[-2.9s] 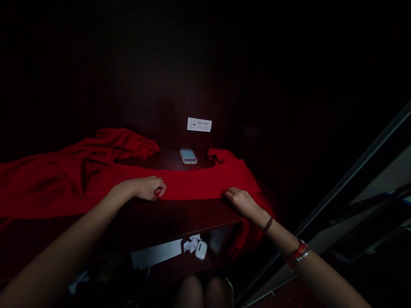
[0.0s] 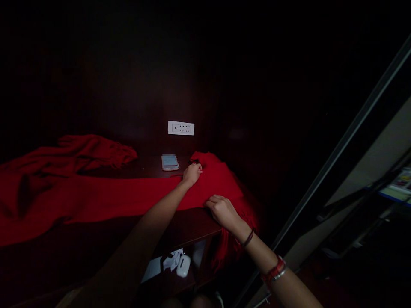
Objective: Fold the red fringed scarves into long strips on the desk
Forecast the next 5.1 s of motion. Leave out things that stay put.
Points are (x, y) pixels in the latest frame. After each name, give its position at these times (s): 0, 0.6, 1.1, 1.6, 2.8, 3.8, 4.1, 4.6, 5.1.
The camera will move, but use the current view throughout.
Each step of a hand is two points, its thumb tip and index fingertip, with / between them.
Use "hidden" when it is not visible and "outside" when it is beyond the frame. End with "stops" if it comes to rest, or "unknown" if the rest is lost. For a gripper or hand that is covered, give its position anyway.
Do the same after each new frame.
red fringed scarf: (153, 192) (148, 196) (143, 197) (142, 196) (150, 195) (141, 197) (138, 198) (135, 195) (137, 192)
left hand: (202, 172)/(202, 172) (172, 199)/(179, 188) (165, 198)/(171, 188) (163, 203)/(163, 185) (162, 202)/(159, 184) (149, 196)/(152, 185) (116, 216)/(129, 205) (91, 212)/(124, 200) (119, 203)/(126, 200)
right hand: (209, 207)/(207, 208) (208, 207)/(199, 204) (190, 202)/(182, 195) (176, 194)/(179, 183) (211, 183)/(213, 173) (162, 196)/(166, 186) (164, 196)/(166, 187) (157, 208)/(146, 203) (158, 200)/(157, 200)

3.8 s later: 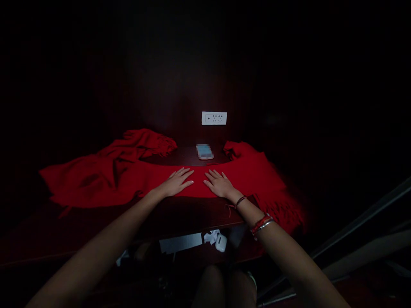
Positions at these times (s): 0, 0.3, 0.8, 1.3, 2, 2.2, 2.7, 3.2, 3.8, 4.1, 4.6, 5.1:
left hand: (193, 181)/(193, 171) (172, 194)/(178, 187) (154, 190)/(175, 182) (172, 185)/(176, 182) (171, 181)/(172, 183) (172, 183)/(175, 182) (190, 181)/(191, 181) (198, 184)/(200, 182) (207, 181)/(207, 181) (207, 184)/(206, 184) (211, 179)/(215, 178) (214, 176)/(216, 167)
right hand: (204, 181)/(205, 173) (205, 181)/(205, 174) (201, 191)/(192, 186) (201, 184)/(200, 184) (202, 185)/(199, 182) (203, 183)/(200, 180) (204, 187)/(203, 182) (208, 180)/(209, 180) (215, 177)/(217, 179) (219, 179)/(219, 179) (225, 195)/(222, 195) (227, 196)/(222, 195)

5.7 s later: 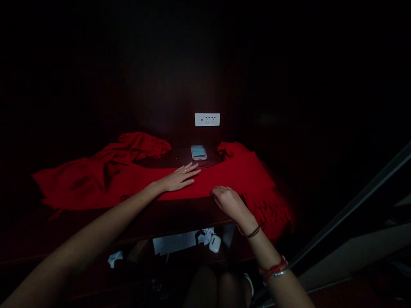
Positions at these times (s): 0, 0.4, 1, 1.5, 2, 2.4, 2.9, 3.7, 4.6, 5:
right hand: (216, 195)/(214, 196) (198, 198)/(193, 197) (200, 200)/(190, 196) (200, 200)/(191, 196) (184, 184)/(185, 173) (190, 182)/(191, 173) (191, 181)/(193, 170) (178, 179)/(182, 171) (180, 180)/(183, 172) (183, 182)/(185, 171)

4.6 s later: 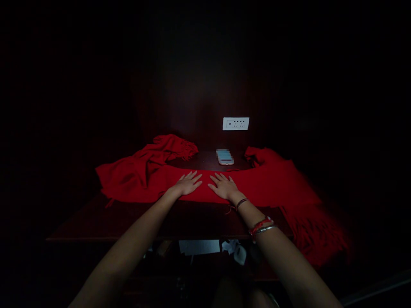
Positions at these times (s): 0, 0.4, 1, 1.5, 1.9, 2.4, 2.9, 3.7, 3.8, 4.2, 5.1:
red fringed scarf: (204, 187) (206, 186) (205, 186) (205, 184) (205, 186) (209, 183) (224, 173) (241, 186) (242, 188) (222, 191) (201, 190)
left hand: (202, 182)/(201, 175) (202, 182)/(202, 174) (211, 203)/(220, 190) (207, 191)/(218, 188) (214, 176)/(217, 178) (221, 171)/(221, 173) (246, 147)/(249, 142) (289, 160)/(289, 157) (290, 159)/(289, 153) (233, 177)/(234, 171) (158, 191)/(159, 169)
right hand: (209, 184)/(211, 176) (213, 187)/(214, 175) (244, 203)/(239, 200) (227, 201)/(227, 195) (227, 194)/(227, 194) (227, 197)/(223, 195) (267, 183)/(258, 180) (320, 200)/(308, 196) (322, 199)/(311, 197) (261, 187)/(259, 179) (245, 192)/(245, 184)

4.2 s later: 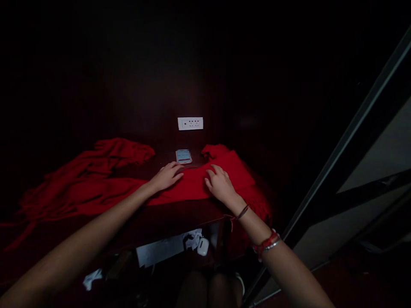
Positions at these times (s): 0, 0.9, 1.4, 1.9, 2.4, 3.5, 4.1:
red fringed scarf: (173, 189) (153, 192) (144, 174) (154, 191) stops
left hand: (184, 174)/(186, 168) (96, 205)/(97, 179) (26, 144)/(30, 135) unknown
right hand: (207, 179)/(207, 172) (198, 186)/(199, 179) (199, 186)/(199, 179) (199, 185)/(200, 180) (198, 187)/(194, 185) (197, 201)/(195, 202) (193, 197)/(191, 197)

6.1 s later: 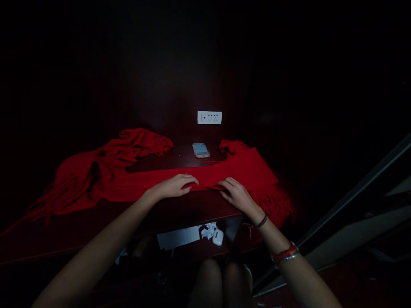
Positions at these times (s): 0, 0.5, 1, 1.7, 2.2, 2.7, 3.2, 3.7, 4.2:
left hand: (191, 187)/(199, 185) (199, 190)/(200, 190) (205, 186)/(207, 190) (218, 182)/(225, 176) (190, 173)/(191, 165) (188, 189)/(194, 180) (188, 196)/(187, 196) (187, 200)/(189, 196) (188, 193)/(189, 195)
right hand: (222, 191)/(217, 186) (226, 187)/(221, 185) (230, 193)/(225, 192) (231, 195)/(225, 194) (233, 195)/(225, 193) (214, 191)/(205, 185) (212, 197)/(201, 194) (209, 198)/(202, 194) (209, 195)/(206, 195)

